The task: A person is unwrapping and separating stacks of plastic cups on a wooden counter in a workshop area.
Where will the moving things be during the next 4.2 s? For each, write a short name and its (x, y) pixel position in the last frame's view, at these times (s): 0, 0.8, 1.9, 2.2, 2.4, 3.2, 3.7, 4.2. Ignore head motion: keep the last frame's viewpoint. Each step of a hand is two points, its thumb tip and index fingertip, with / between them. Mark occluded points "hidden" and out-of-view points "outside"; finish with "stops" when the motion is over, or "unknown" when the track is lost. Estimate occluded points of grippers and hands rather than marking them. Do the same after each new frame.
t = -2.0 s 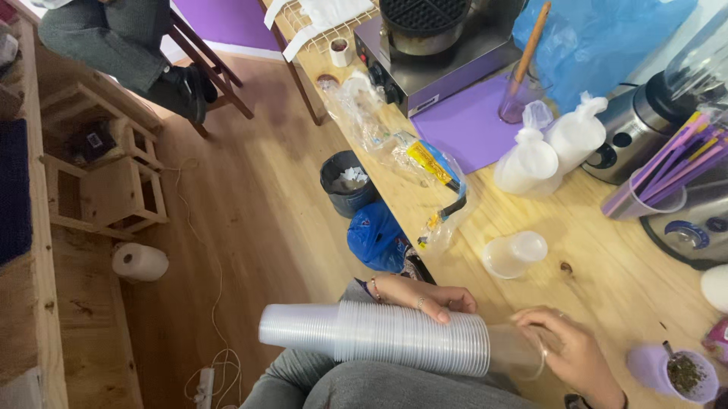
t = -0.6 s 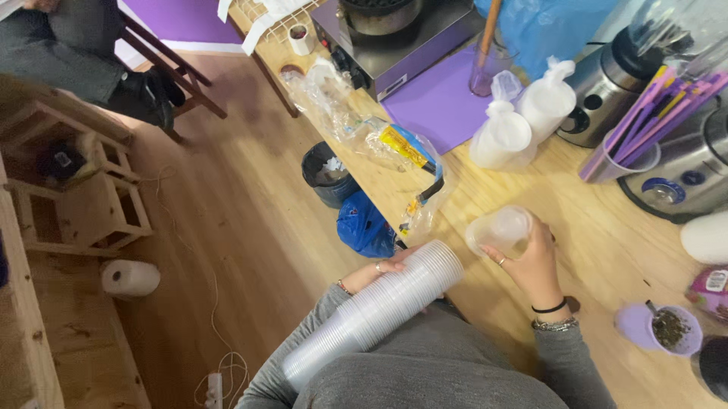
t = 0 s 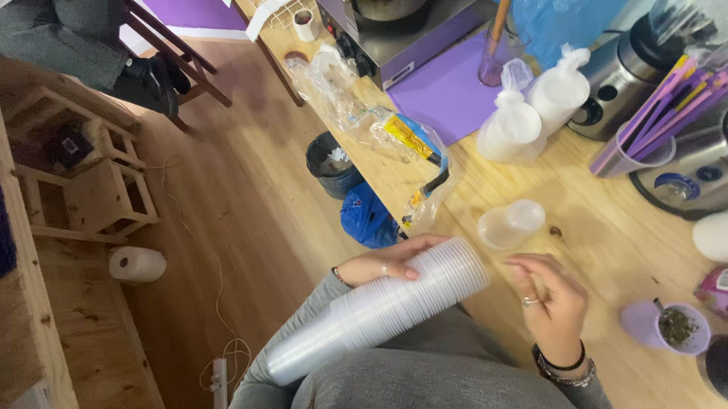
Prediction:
clear plastic cup: hidden hidden (478, 260) (482, 262) (488, 261) (510, 215) (512, 218) (495, 214)
left hand: (416, 281)/(449, 247) (432, 269)/(458, 250) (433, 277)/(459, 247) (433, 280)/(463, 246) (431, 281)/(465, 249) (434, 280)/(468, 256) (439, 284)/(472, 259) (437, 285)/(471, 262)
right hand: (523, 272)/(514, 269) (500, 287)/(494, 301) (500, 281)/(497, 282) (494, 280)/(501, 288) (503, 279)/(508, 280) (543, 217)/(538, 214) (495, 253)/(541, 194) (469, 242)/(511, 205)

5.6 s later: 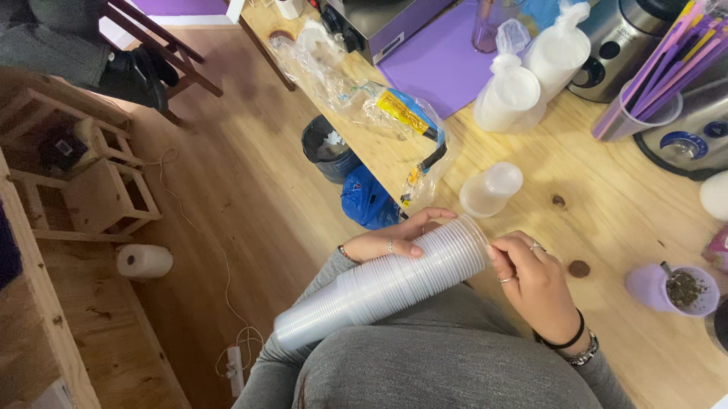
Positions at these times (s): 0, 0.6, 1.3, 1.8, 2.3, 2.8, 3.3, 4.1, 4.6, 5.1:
clear plastic cup: (473, 241) (512, 221) (502, 183) (492, 186) (495, 185) (495, 185) (495, 185) (495, 185) hidden hidden
clear plastic cup: hidden hidden hidden hidden hidden (474, 261) (488, 261) (582, 186) (503, 181) (496, 186)
left hand: (422, 258)/(454, 222) (419, 252)/(447, 223) (417, 249)/(446, 229) (425, 249)/(453, 232) (420, 253)/(455, 231) (425, 259)/(455, 242) (426, 263)/(457, 243) (428, 266)/(456, 243) (422, 258)/(454, 238) (422, 258)/(454, 237)
right hand: (496, 257)/(496, 255) (573, 219)/(566, 223) (528, 193)/(521, 196) (523, 211)/(504, 180) (478, 282)/(478, 223) (481, 303)/(465, 237) (495, 297)/(484, 236) (530, 215)/(553, 179) (476, 213)/(516, 178) (510, 230)/(525, 221)

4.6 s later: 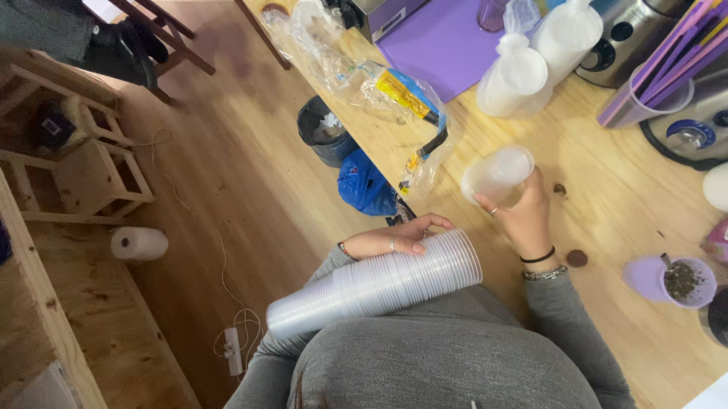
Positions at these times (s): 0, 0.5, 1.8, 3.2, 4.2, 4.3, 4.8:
long stack of clear plastic cups: (375, 285) (376, 284) (370, 288) (373, 281) (363, 270) (365, 266) (372, 254)
clear plastic cup: hidden hidden (495, 240) (495, 175) stops
left hand: (420, 251)/(453, 230) (420, 250)/(453, 229) (423, 254)/(447, 232) (422, 240)/(448, 225) (406, 233)/(434, 217) (409, 229)/(435, 218) (430, 216)/(449, 209)
right hand: (476, 203)/(518, 168) (510, 223)/(526, 213) (530, 248)/(529, 251) (516, 202)/(501, 169) (460, 235)/(460, 249) (460, 232)/(460, 242) (475, 236)/(474, 240)

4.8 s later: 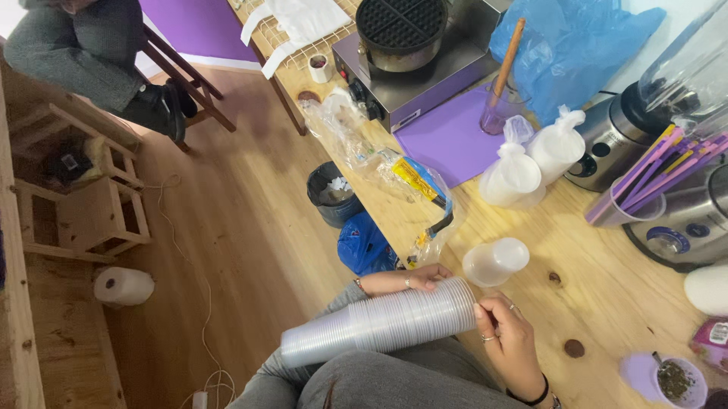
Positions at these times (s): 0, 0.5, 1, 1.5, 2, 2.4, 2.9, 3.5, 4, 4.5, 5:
long stack of clear plastic cups: (379, 324) (365, 339) (353, 362) (357, 361) (362, 351) (359, 357) (366, 364) (375, 359) (369, 357) (369, 363) (367, 368)
clear plastic cup: (466, 302) (449, 305) (433, 302) (446, 297) (513, 274) (515, 253) (500, 262) (498, 260) (498, 260) (498, 260) hidden
clear plastic cup: hidden hidden hidden hidden hidden hidden hidden (462, 318) (454, 311) (501, 297) (505, 246)
left hand: (437, 292)/(454, 286) (427, 298)/(437, 293) (401, 315)/(418, 284) (409, 320)/(433, 278) (413, 314)/(435, 288) (412, 312)/(434, 286) (416, 317)/(439, 293) (423, 324)/(444, 309) (416, 319)/(434, 302) (412, 326)/(433, 302) (413, 331)/(434, 307)
right hand: (479, 316)/(478, 320) (466, 314)/(463, 316) (450, 313)/(451, 314) (474, 312)/(473, 311) (578, 283)/(565, 286) (541, 269)/(532, 252) (542, 284)/(521, 264) (475, 336)/(471, 333) (476, 331)/(472, 332) (561, 317)/(543, 321) (536, 258)/(533, 265)

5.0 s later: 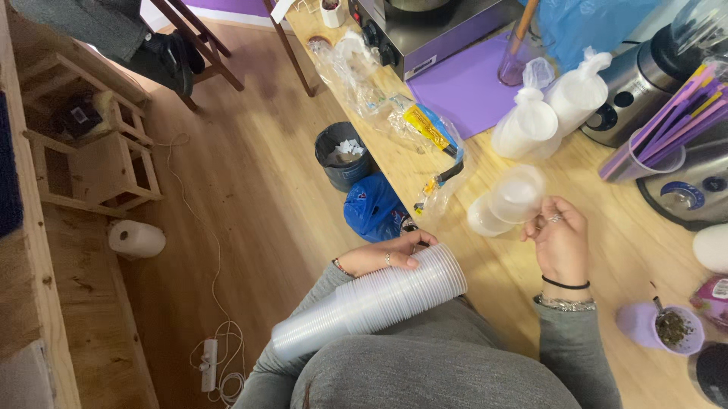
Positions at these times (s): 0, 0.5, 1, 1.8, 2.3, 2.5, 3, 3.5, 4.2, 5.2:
long stack of clear plastic cups: (371, 302) (376, 303) (379, 295) (377, 297) (376, 295) (377, 296) (378, 298) (381, 283) (381, 289) (367, 300)
clear plastic cup: (514, 197) (508, 205) (506, 205) (503, 207) (503, 207) hidden hidden hidden hidden hidden
clear plastic cup: hidden hidden hidden (470, 252) (544, 202) (517, 195) (508, 200) (507, 202) (507, 202) hidden
clear plastic cup: hidden hidden hidden hidden hidden hidden hidden hidden (459, 247) (515, 193)
left hand: (417, 268)/(439, 251) (423, 267)/(444, 254) (416, 260)/(443, 243) (415, 267)/(435, 243) (414, 266)/(436, 245) (414, 264)/(440, 242) (416, 262)/(443, 246) (413, 255)/(443, 225) (415, 259)/(439, 236) (405, 261)/(431, 245)
right hand: (545, 208)/(541, 215) (546, 226)/(542, 208) (531, 232)/(521, 207) (500, 263)/(494, 265) (555, 228)/(550, 229) (542, 214)/(533, 218) (539, 223)/(532, 203) (528, 243)/(523, 228) (480, 268)/(477, 263) (548, 207)/(539, 207)

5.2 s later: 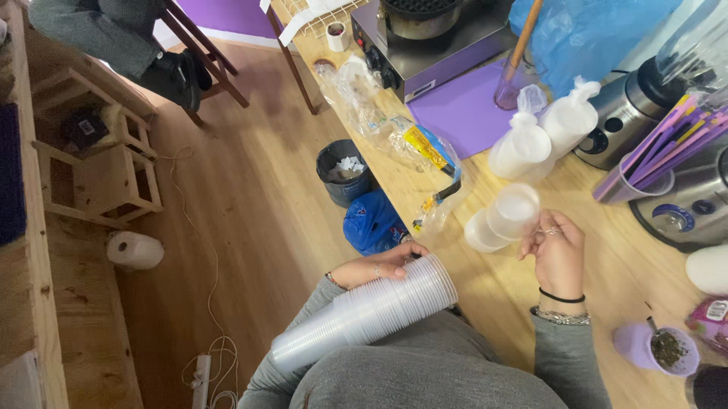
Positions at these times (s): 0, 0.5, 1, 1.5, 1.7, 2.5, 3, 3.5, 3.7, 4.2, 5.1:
long stack of clear plastic cups: (366, 314) (369, 314) (374, 302) (374, 301) (371, 296) (385, 289) (391, 296) (392, 300) (392, 298) (385, 302) (391, 305)
clear plastic cup: (513, 211) (506, 219) (504, 222) (503, 218) (499, 217) (501, 216) (501, 216) (501, 216) (501, 216) hidden hidden
clear plastic cup: hidden hidden hidden hidden hidden hidden (457, 254) (492, 247) (591, 243) (503, 210) (502, 215)
left hand: (404, 276)/(430, 261) (411, 276)/(434, 262) (406, 269)/(438, 244) (407, 265)/(437, 243) (401, 259)/(430, 237) (411, 250)/(434, 233) (422, 264)/(441, 249) (425, 259)/(449, 250) (422, 254)/(445, 245) (418, 280)/(439, 248) (422, 271)/(443, 260)
right hand: (545, 225)/(537, 226) (553, 240)/(545, 222) (521, 246)/(516, 227) (476, 239)/(519, 210) (469, 239)/(511, 216) (490, 261)/(484, 257) (477, 265)/(471, 271) (546, 269)/(533, 265) (633, 267)/(614, 278) (534, 218)/(524, 219) (526, 230)/(520, 218)

